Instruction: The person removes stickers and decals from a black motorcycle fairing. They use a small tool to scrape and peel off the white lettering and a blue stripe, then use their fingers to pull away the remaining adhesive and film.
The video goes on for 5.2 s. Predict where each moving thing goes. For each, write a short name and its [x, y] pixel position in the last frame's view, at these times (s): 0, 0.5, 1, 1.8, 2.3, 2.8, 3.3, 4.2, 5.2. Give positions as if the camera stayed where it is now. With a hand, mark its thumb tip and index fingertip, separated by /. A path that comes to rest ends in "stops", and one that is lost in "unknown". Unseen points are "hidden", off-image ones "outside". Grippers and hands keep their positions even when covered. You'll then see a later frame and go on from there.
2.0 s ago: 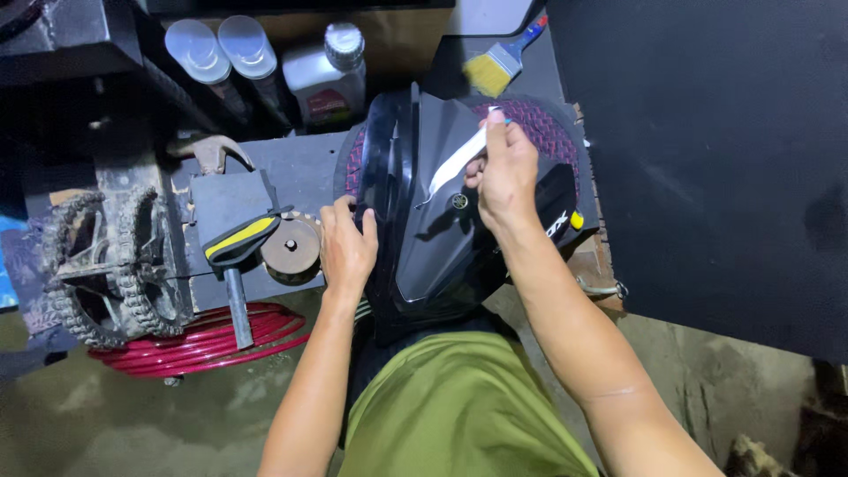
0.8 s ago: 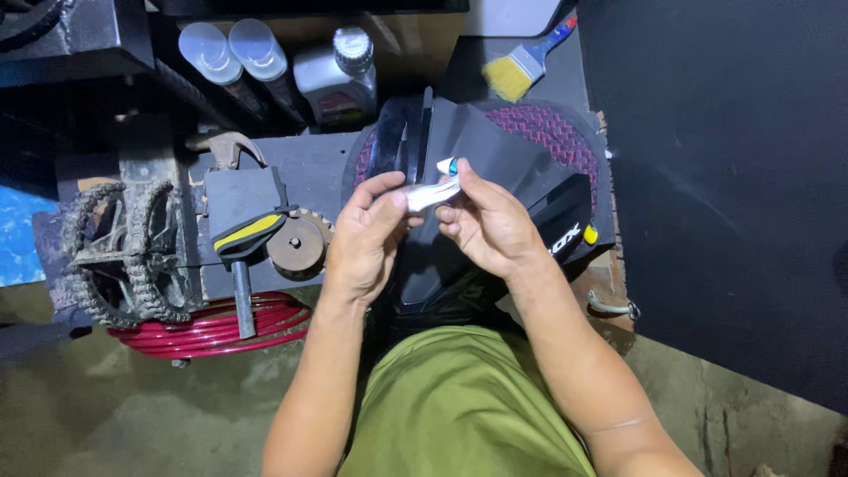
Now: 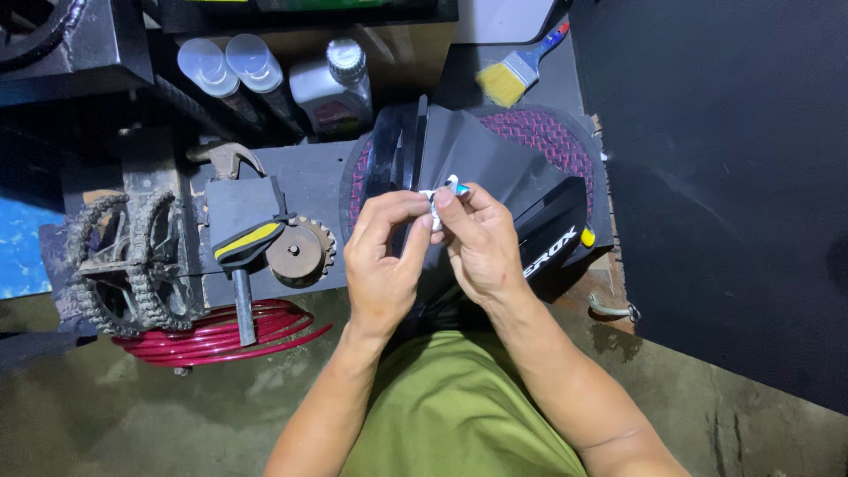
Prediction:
black motorcycle fairing: [453, 225] [453, 225] [453, 225] [453, 225] [450, 221] [441, 219] [426, 269] [434, 271] [436, 275]
white and blue sticker strip: [441, 201] [443, 227] [458, 251] [496, 218] [483, 204] [478, 200] [492, 215] [489, 193] [472, 200]
left hand: [428, 221]/[421, 202] [444, 261]/[439, 211] [459, 263]/[445, 237] [417, 207]/[426, 200] [370, 220]/[348, 214] [395, 197]/[399, 212] [414, 216]/[442, 222] [413, 218]/[443, 186] [423, 222]/[451, 193]
right hand: [446, 192]/[439, 194] [441, 231]/[436, 236] [469, 233]/[462, 238] [505, 188]/[489, 207] [504, 194]/[492, 192] [489, 197]/[492, 175] [508, 215]/[517, 211] [536, 158]/[517, 183] [470, 213]/[484, 206]

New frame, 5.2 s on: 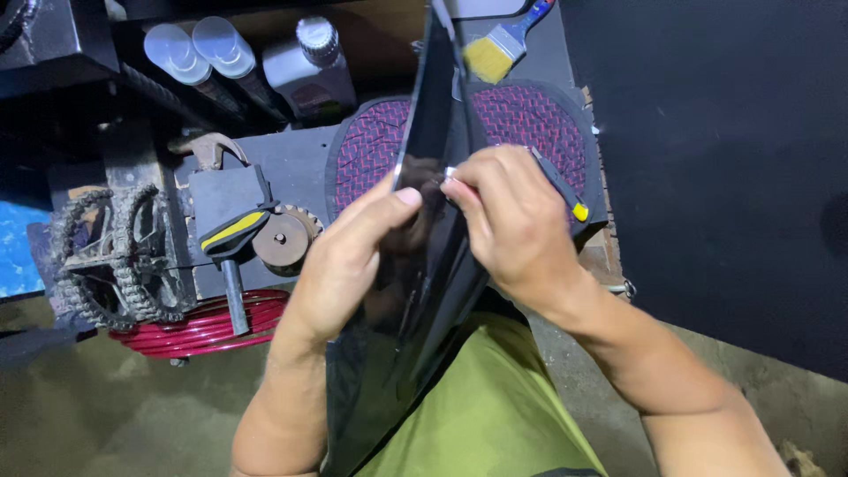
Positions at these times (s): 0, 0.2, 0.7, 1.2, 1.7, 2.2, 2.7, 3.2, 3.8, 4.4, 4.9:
black motorcycle fairing: [419, 252] [415, 256] [412, 259] [413, 246] [407, 246] [412, 248] [391, 262] [385, 272] [391, 262] [395, 267] [387, 265]
white and blue sticker strip: [449, 172] [448, 179] [442, 184] [509, 129] [432, 173] [556, 103] [438, 187] [418, 186] [413, 186] [427, 186] [420, 197]
left hand: [398, 196]/[430, 167] [383, 189]/[411, 164] [384, 194]/[410, 166] [376, 188]/[405, 162] [373, 195]/[400, 161] [376, 188]/[415, 154] [355, 184]/[407, 192] [354, 187]/[409, 184] [364, 180]/[411, 189] [370, 184]/[425, 186] [356, 183]/[406, 192]
right hand: [447, 186]/[461, 178] [463, 155]/[463, 164] [447, 184]/[460, 180] [519, 119]/[501, 133] [441, 161]/[445, 163] [577, 100]/[546, 109] [444, 191]/[442, 176] [427, 165]/[430, 166] [417, 190]/[422, 183] [438, 183]/[447, 181] [437, 196]/[427, 184]

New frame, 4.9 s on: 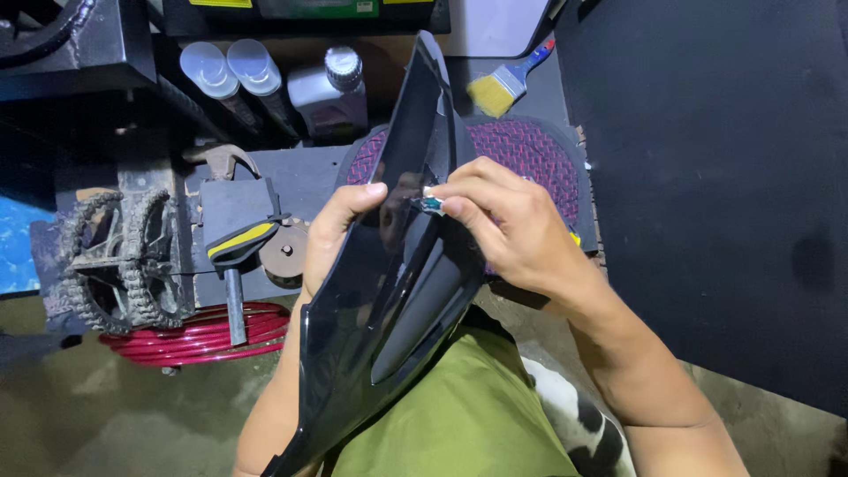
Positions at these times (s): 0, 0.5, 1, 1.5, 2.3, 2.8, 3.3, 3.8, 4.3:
black motorcycle fairing: [398, 265] [405, 267] [404, 268] [402, 261] [406, 259] [406, 255] stops
white and blue sticker strip: [432, 203] [442, 201] [447, 207] [444, 201] [445, 194] [475, 182] [502, 153] [449, 194] [444, 212]
left hand: [373, 188]/[419, 198] [393, 192]/[431, 180] [396, 188]/[434, 179] [396, 185]/[435, 183] [394, 183]/[437, 182] [395, 185]/[436, 170] [397, 182]/[442, 162] [393, 180]/[441, 188] [396, 177]/[434, 187]
right hand: [448, 203]/[439, 192] [434, 198]/[456, 194] [456, 203]/[453, 189] [458, 203]/[460, 186] [461, 184]/[463, 179] [494, 188]/[505, 183] [515, 148]/[504, 147] [465, 188]/[464, 181] [454, 220]/[461, 215]

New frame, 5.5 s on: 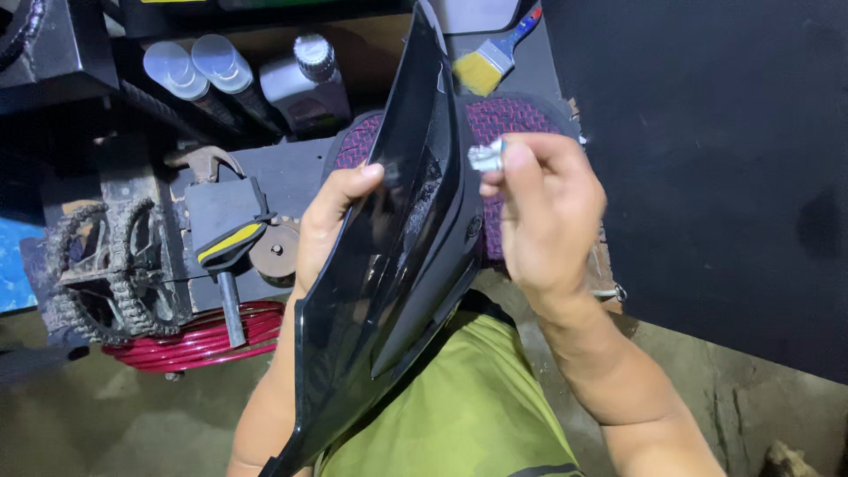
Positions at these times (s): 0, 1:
white and blue sticker strip: [486, 156] [420, 217]
left hand: [371, 167]/[426, 169] [380, 160]/[430, 187]
right hand: [494, 168]/[492, 157] [428, 233]/[429, 217]

